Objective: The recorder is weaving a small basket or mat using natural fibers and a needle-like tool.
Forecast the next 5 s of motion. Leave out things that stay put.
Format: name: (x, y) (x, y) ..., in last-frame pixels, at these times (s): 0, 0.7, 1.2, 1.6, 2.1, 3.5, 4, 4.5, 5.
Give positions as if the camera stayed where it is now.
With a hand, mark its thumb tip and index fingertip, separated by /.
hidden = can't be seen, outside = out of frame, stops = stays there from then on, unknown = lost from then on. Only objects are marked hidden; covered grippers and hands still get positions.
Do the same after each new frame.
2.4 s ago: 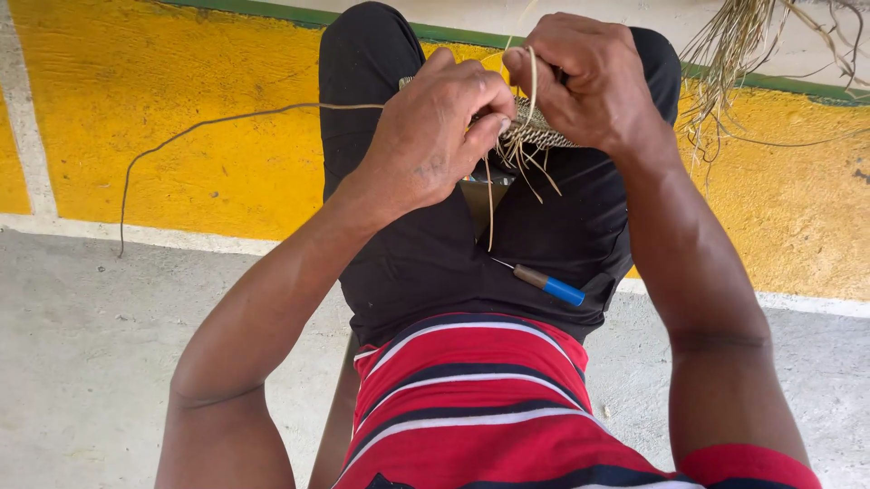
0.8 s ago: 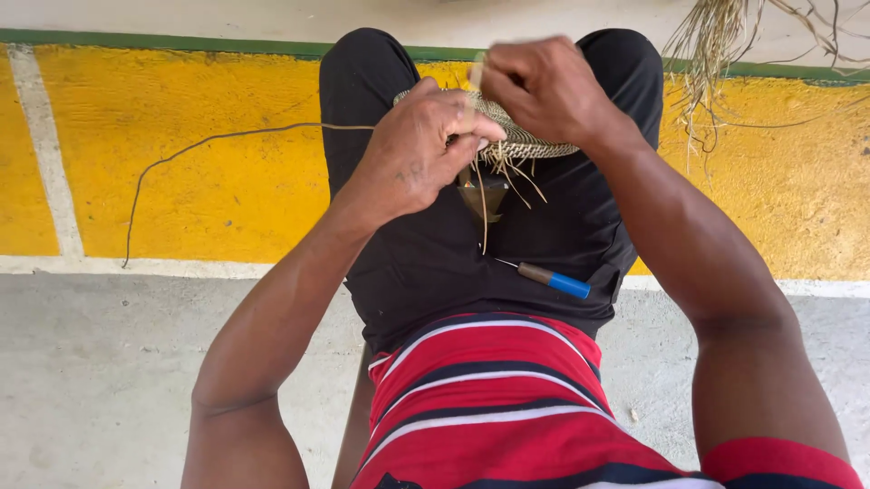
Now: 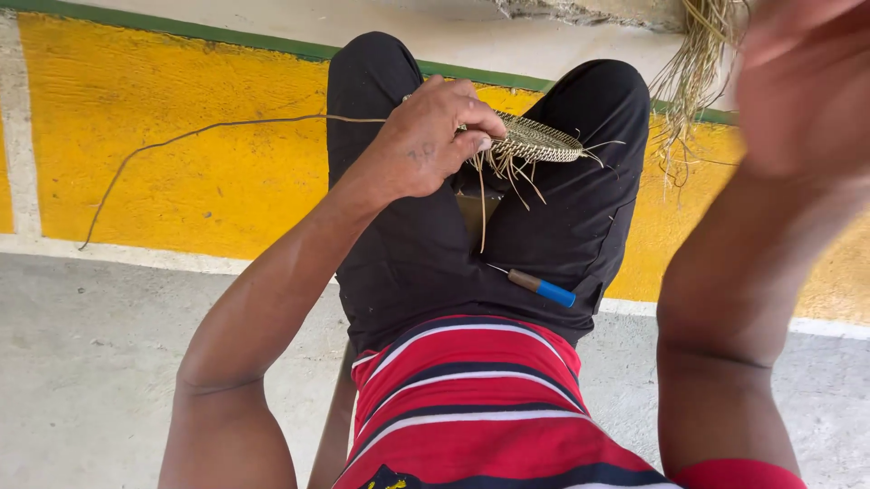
round woven basket: (500, 134) (493, 128) (489, 129) (486, 129) (495, 136) (498, 129) (484, 129) (481, 128) (488, 129)
pale weaving fiber strand: (530, 100) (566, 98) (575, 106) (595, 182) (500, 109) hidden (578, 108) (582, 101) (566, 197)

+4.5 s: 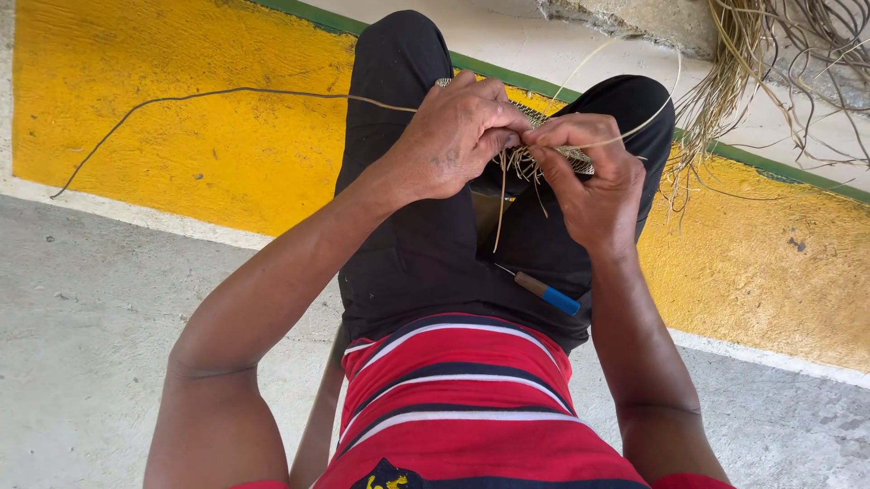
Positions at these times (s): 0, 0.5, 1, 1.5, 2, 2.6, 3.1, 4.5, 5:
round woven basket: (519, 128) (530, 131) (538, 135) (548, 141) (545, 150) (523, 169) (515, 176) (560, 167) (564, 161)
pale weaving fiber strand: (650, 120) (601, 212) (518, 203) (544, 64) (541, 118) (536, 194) (536, 194) (536, 194) (590, 148)
long dark core reed: (231, 91) (251, 88) (265, 82) (291, 91) (300, 109) (315, 226) (295, 197) (318, 54) (338, 42)
left hand: (511, 139)/(530, 135) (516, 145)/(532, 141) (515, 155)/(529, 154) (521, 165)/(534, 157) (504, 203)/(528, 171) (482, 274)/(491, 244) (469, 266)/(475, 252) (565, 185)/(554, 183) (561, 172)/(547, 170)
right hand: (533, 149)/(543, 140) (536, 140)/(524, 126) (541, 114)/(532, 109) (536, 89)/(541, 109) unknown

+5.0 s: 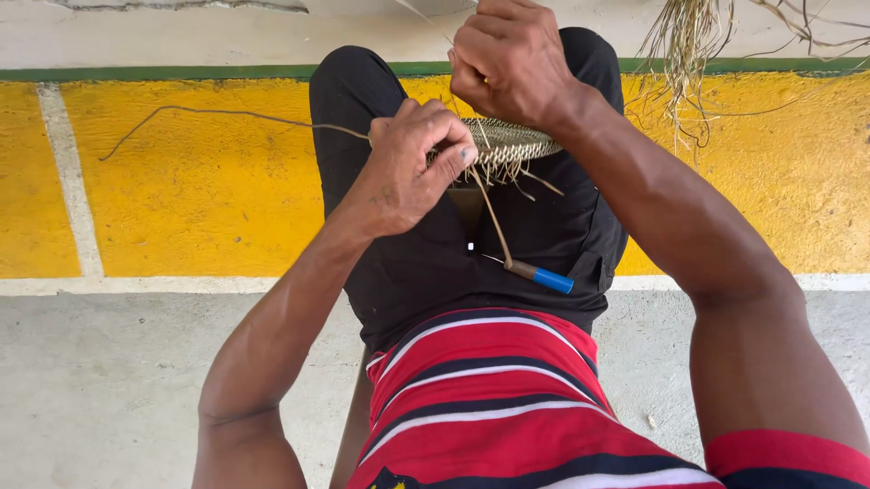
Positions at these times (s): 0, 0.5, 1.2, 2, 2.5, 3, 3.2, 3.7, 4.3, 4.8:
round woven basket: (476, 141) (467, 141) (455, 144) (451, 146) (448, 146) (437, 146) (438, 141) (452, 142) (446, 126) (445, 134)
pale weaving fiber strand: (478, 125) (498, 94) (520, 17) (570, 176) (537, 219) (540, 208) (468, 108) (466, 91) (510, 44) (513, 28)
long dark core reed: (231, 113) (219, 118) (204, 123) (195, 123) (189, 120) (174, 129) (168, 133) (189, 131) (188, 146) (190, 141)
left hand: (474, 153)/(465, 154) (465, 149)/(481, 146) (462, 147)/(477, 147) (462, 161)/(478, 153) (462, 170)/(476, 163) (456, 167)/(473, 163) (455, 162)/(473, 160) (463, 161)/(478, 158) (461, 154)/(465, 147) (451, 157)/(463, 152)
right hand: (461, 48)/(489, 61) (557, 82)/(571, 70) (506, 143)/(512, 128) (505, 156)/(494, 139) (482, 162)/(463, 159) (477, 163)/(461, 161) (483, 93)/(471, 95) (464, 50)/(494, 68) outside/(627, 12) (487, 155)/(492, 140)

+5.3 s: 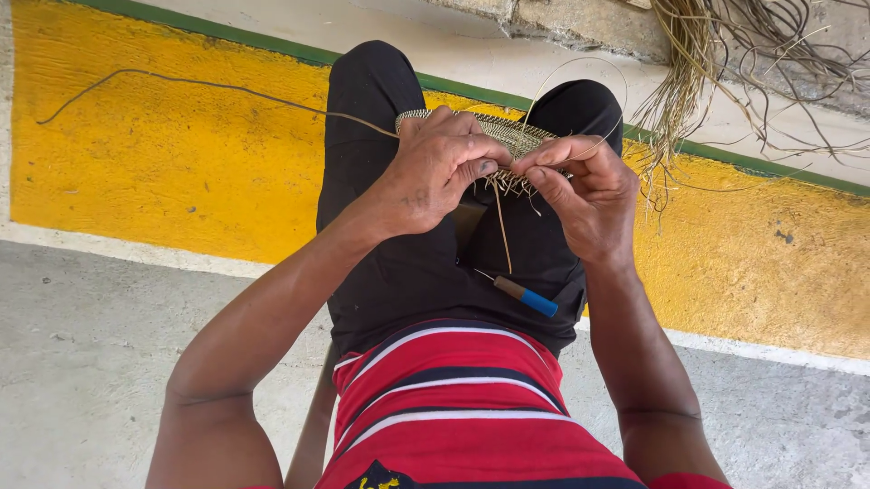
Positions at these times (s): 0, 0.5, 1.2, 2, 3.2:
round woven basket: (492, 147) (491, 143) (484, 160) (502, 181) (484, 177)
pale weaving fiber strand: (598, 62) (596, 134) (537, 276) (491, 224) (477, 189)
long dark core reed: (217, 86) (224, 92) (236, 113) (281, 143) (238, 168)
left hand: (494, 167)/(507, 169) (493, 181)/(515, 168) (468, 236)/(498, 222) (485, 257)/(506, 242) (452, 263)/(456, 250)
right hand: (533, 173)/(545, 160) (514, 191)/(523, 180) (501, 221)/(493, 208) (489, 177)/(504, 187) (500, 271)/(497, 256)

